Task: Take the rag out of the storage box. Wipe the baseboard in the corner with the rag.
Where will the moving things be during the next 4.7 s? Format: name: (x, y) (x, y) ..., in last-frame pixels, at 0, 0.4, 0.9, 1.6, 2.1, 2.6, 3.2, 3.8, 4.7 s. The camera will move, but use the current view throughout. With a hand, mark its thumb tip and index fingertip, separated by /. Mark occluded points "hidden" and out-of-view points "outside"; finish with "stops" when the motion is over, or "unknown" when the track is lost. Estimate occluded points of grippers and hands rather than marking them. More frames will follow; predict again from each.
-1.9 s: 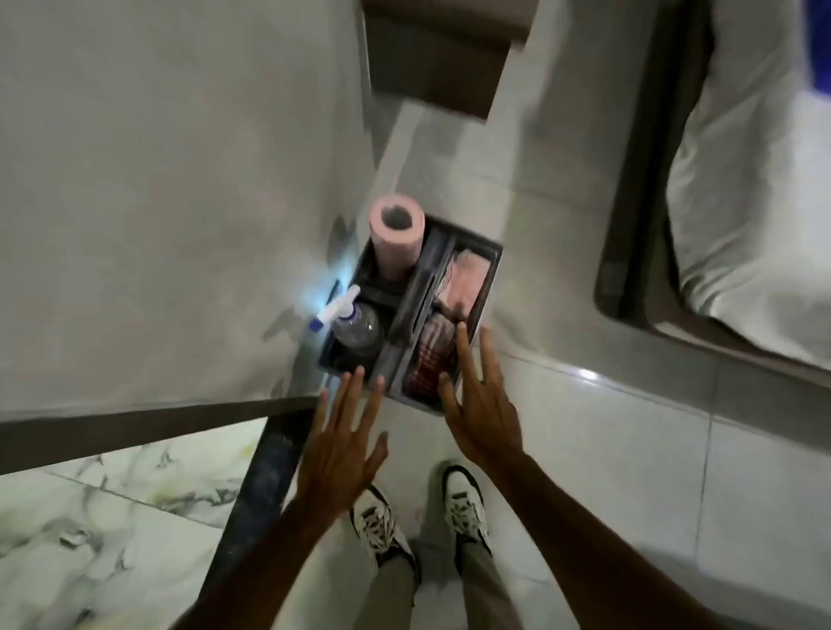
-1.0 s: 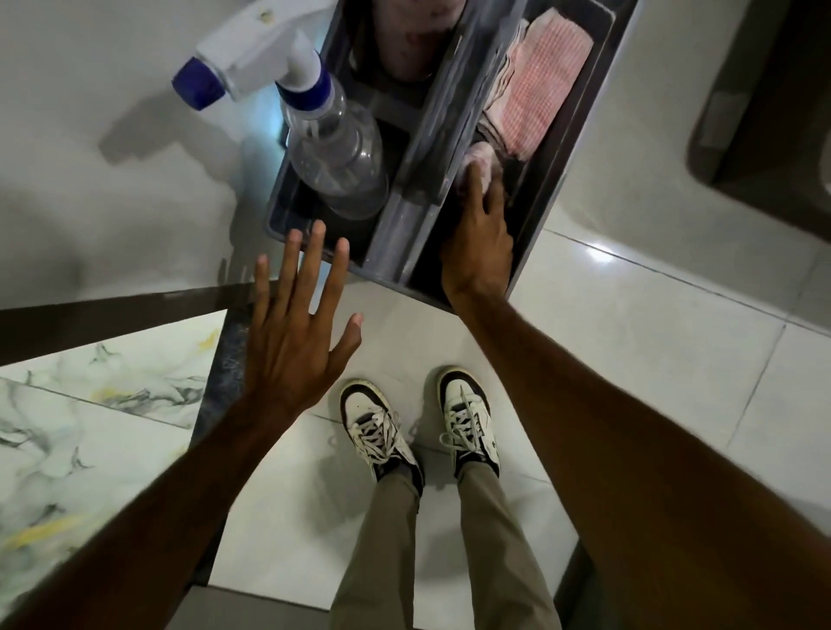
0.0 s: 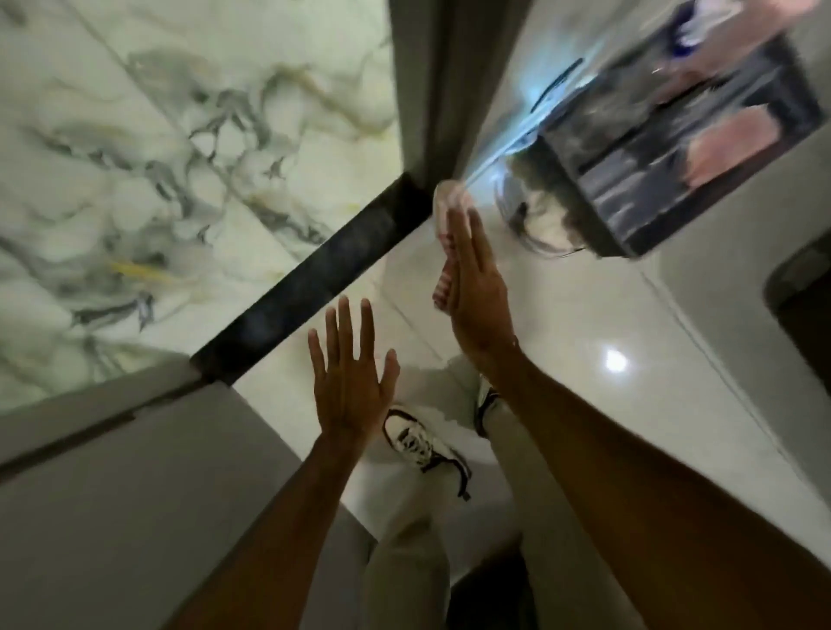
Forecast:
pink and white striped rag: (449, 234) (373, 251) (385, 226) (376, 208) (405, 221) (386, 211) (344, 227) (308, 252) (310, 278)
left hand: (392, 347)/(360, 305) (350, 347)/(322, 324) (376, 317)/(360, 295) (368, 315)/(351, 294) (368, 315)/(350, 296) (367, 315)/(348, 297) (350, 341)/(329, 324) (338, 350)/(318, 335) (305, 368)/(281, 367)
right hand: (440, 278)/(460, 209) (372, 269)/(380, 244) (390, 242)/(387, 221) (378, 224)/(379, 201) (406, 238)/(410, 215) (385, 229)/(391, 206) (347, 244)/(345, 220) (312, 271)/(309, 247) (320, 296)/(313, 275)

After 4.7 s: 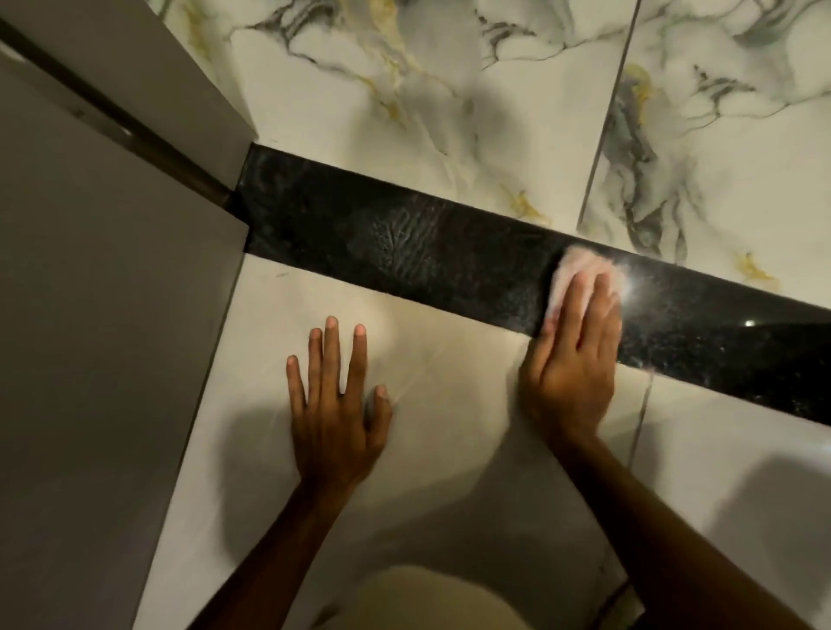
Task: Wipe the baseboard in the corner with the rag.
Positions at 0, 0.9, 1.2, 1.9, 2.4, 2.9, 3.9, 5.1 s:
pink and white striped rag: (580, 275) (318, 267) (431, 184) (278, 214) (303, 184) (272, 155) (830, 325) (677, 319)
left hand: (377, 380)/(348, 329) (318, 390)/(294, 342) (318, 389)/(292, 341) (318, 391)/(289, 345) (331, 385)/(293, 343) (323, 385)/(289, 340) (426, 410)/(420, 350) (576, 437)/(588, 374)
right hand: (556, 319)/(590, 278) (337, 321)/(322, 268) (407, 226)/(430, 174) (302, 272)/(283, 208) (318, 239)/(303, 170) (284, 215)/(279, 144) (769, 337)/outside (643, 376)/(668, 326)

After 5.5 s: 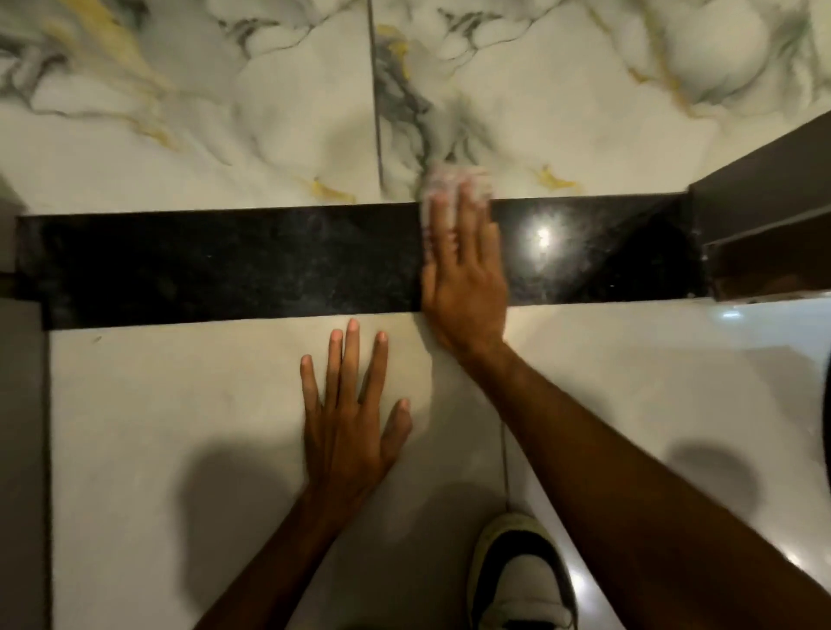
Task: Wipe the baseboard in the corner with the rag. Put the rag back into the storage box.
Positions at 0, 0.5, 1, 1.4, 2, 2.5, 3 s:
pink and white striped rag: (453, 197) (258, 203) (154, 225) (348, 301) hidden hidden outside
left hand: (401, 398)/(376, 338) (319, 421)/(280, 369) (259, 426)/(218, 380) (247, 446)/(203, 376) unknown
right hand: (434, 252)/(452, 194) (266, 266)/(253, 196) (175, 283)/(152, 218) (337, 350)/(334, 289) unknown

